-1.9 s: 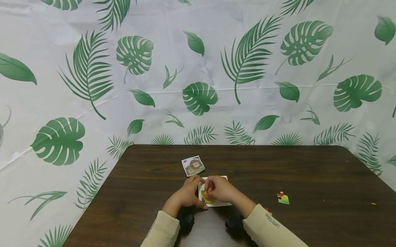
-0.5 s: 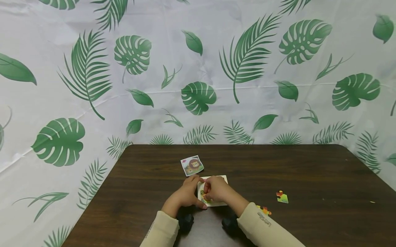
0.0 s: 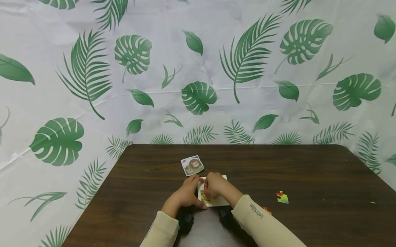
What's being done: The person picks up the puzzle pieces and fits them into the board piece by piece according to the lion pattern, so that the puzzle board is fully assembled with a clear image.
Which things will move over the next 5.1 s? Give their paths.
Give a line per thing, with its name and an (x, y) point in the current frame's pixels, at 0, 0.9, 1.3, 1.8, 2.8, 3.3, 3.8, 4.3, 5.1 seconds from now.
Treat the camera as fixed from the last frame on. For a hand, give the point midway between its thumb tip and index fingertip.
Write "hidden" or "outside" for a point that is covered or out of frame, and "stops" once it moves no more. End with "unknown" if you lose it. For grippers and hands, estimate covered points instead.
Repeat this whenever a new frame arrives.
yellow, green and red puzzle piece: (265, 211) (265, 211) (265, 211) (265, 211) (261, 211) (261, 211) (260, 210) (254, 204) (230, 194)
right hand: (209, 196) (207, 196) (213, 189) (244, 189) (264, 210) (266, 212) (265, 210) (257, 202) (229, 189)

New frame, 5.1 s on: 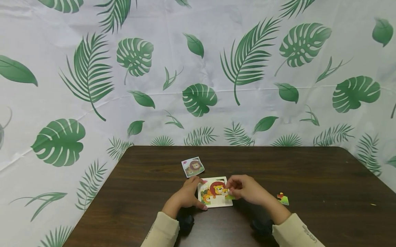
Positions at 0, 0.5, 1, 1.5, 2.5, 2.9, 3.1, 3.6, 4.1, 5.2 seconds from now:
yellow, green and red puzzle piece: (231, 195) (220, 196) (216, 198) stops
right hand: (230, 191) (221, 191) (217, 194) (216, 196) (216, 196) (216, 197) (216, 197) (216, 198) (225, 188) (277, 187)

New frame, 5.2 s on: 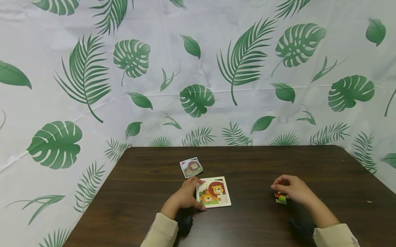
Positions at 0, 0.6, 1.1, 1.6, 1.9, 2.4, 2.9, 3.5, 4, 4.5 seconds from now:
green and red corner puzzle piece: (280, 198) (281, 197) (281, 198) (282, 197) (281, 197) (269, 193) (254, 190) (237, 191) (227, 193) (224, 196)
right hand: (274, 186) (281, 194) (282, 197) (283, 196) (282, 193) (269, 188) (254, 186) (237, 186) (227, 188) (223, 191)

